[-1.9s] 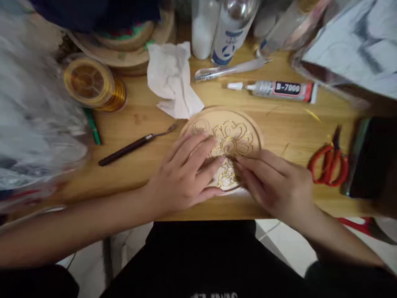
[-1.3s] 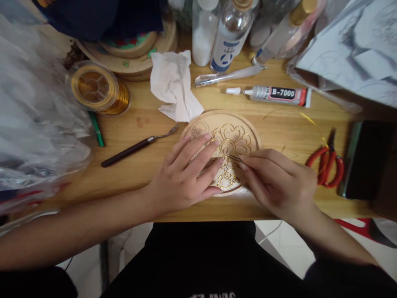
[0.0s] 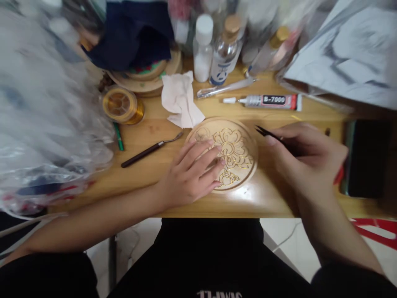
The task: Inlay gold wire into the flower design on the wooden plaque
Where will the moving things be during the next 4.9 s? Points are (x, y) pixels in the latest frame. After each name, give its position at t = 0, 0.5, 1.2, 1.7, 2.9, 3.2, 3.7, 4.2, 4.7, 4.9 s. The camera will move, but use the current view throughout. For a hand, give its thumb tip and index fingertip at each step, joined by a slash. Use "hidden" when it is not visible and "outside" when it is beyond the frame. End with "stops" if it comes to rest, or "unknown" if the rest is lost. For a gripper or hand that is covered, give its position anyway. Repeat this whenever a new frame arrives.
black tweezers: (280, 141) (264, 153) (289, 152) (256, 162) (251, 167) (251, 167) (256, 166) (253, 167) stops
right hand: (266, 139)/(263, 136) (252, 153)/(246, 148) (261, 156)/(246, 148) (240, 164)/(226, 155) (231, 167)/(226, 160) (233, 167)/(226, 160) (237, 166)/(230, 160) (235, 166)/(227, 161) stops

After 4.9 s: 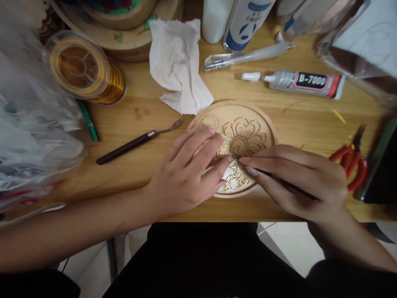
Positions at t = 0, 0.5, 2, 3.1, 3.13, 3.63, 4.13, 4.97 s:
round wooden plaque with flower design: (231, 149) (231, 149) (231, 149) (231, 149) (231, 149) (231, 149) (231, 166) (235, 170)
black tweezers: (277, 179) (276, 183) (309, 168) (361, 142) (362, 139) (378, 122) (390, 117) outside
left hand: (220, 174)/(227, 160) (219, 174)/(227, 159) (220, 172)/(228, 160) (221, 174)/(238, 147) (220, 172)/(236, 143) (212, 182)/(223, 150) (219, 211)/(218, 187) (144, 142)/(147, 128)
right hand: (251, 171)/(244, 164) (251, 172)/(243, 168) (268, 158)/(268, 150) (315, 126)/(328, 124) (318, 124)/(329, 123) (355, 100)/(335, 100) unknown

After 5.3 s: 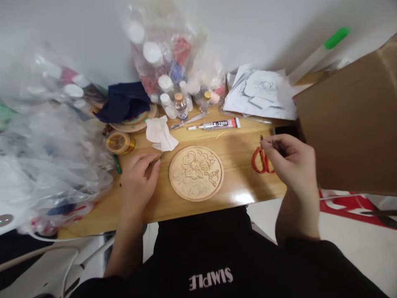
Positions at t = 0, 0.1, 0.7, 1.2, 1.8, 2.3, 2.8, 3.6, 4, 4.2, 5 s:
round wooden plaque with flower design: (196, 173) (196, 173) (196, 173) (199, 174) (202, 178) stops
black tweezers: (276, 147) (266, 159) (242, 170) (256, 175) (270, 192) (242, 200) (233, 195) (224, 178) (222, 174) (221, 175) (220, 171)
strand of gold wire: (221, 134) (221, 134) (221, 134) (240, 143) (231, 229) (226, 245) (221, 240) (214, 214) (208, 205) (207, 204) (206, 201)
left hand: (159, 162)/(161, 157) (168, 166)/(171, 160) (173, 176)/(178, 169) (175, 185)/(185, 168) (189, 198)/(190, 183) (191, 190)/(190, 171) (185, 187)/(180, 166) (172, 175)/(176, 172) (192, 175)/(193, 173) (191, 177)/(195, 174) (191, 181)/(195, 176)
right hand: (264, 144)/(263, 146) (256, 158)/(256, 158) (234, 171)/(236, 171) (245, 170)/(244, 170) (256, 187)/(256, 183) (234, 198)/(228, 196) (226, 193)/(221, 193) (219, 177)/(213, 175) (217, 172)/(212, 169) (217, 172)/(212, 170) (215, 168)/(212, 166)

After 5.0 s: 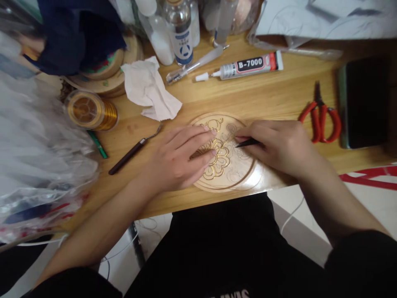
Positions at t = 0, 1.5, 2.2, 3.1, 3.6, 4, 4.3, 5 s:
black tweezers: (249, 143) hidden (253, 153) (251, 152) (250, 155) (250, 162) (247, 171) (242, 174)
strand of gold wire: (233, 190) (241, 158) (249, 179) (252, 172) (252, 174) (239, 184) (225, 189) (215, 195)

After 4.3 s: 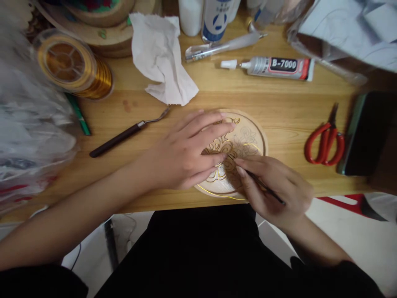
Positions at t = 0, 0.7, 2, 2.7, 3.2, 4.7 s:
black tweezers: (259, 183) (253, 185) (276, 169) (272, 160) (272, 163) (272, 158)
strand of gold wire: (230, 197) (216, 202) (271, 192) (259, 189) (257, 190) (263, 189)
left hand: (220, 166)/(222, 158) (216, 166)/(224, 160) (228, 177)/(231, 164) (227, 174)/(228, 162) (224, 174)/(228, 163) (223, 175)/(228, 162)
right hand: (237, 172)/(236, 165) (238, 176)/(237, 169) (255, 173)/(241, 165) (250, 166)/(240, 159) (248, 167)/(241, 160) (249, 163)/(241, 160)

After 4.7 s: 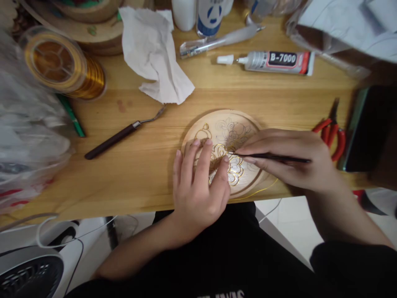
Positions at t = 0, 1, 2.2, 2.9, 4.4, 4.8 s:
black tweezers: (270, 156) (260, 179) (287, 193) (283, 167) (284, 163) (284, 162)
strand of gold wire: (262, 189) (242, 198) (243, 205) (246, 210) (248, 200) (247, 198)
left hand: (222, 175)/(226, 162) (222, 175)/(226, 161) (224, 177)/(228, 163) (237, 182)/(229, 164) (217, 175)/(226, 156) (213, 183)/(228, 159)
right hand: (247, 162)/(239, 159) (238, 170)/(233, 165) (265, 173)/(274, 165) (269, 157)/(264, 151) (266, 155)/(264, 147) (265, 153)/(262, 146)

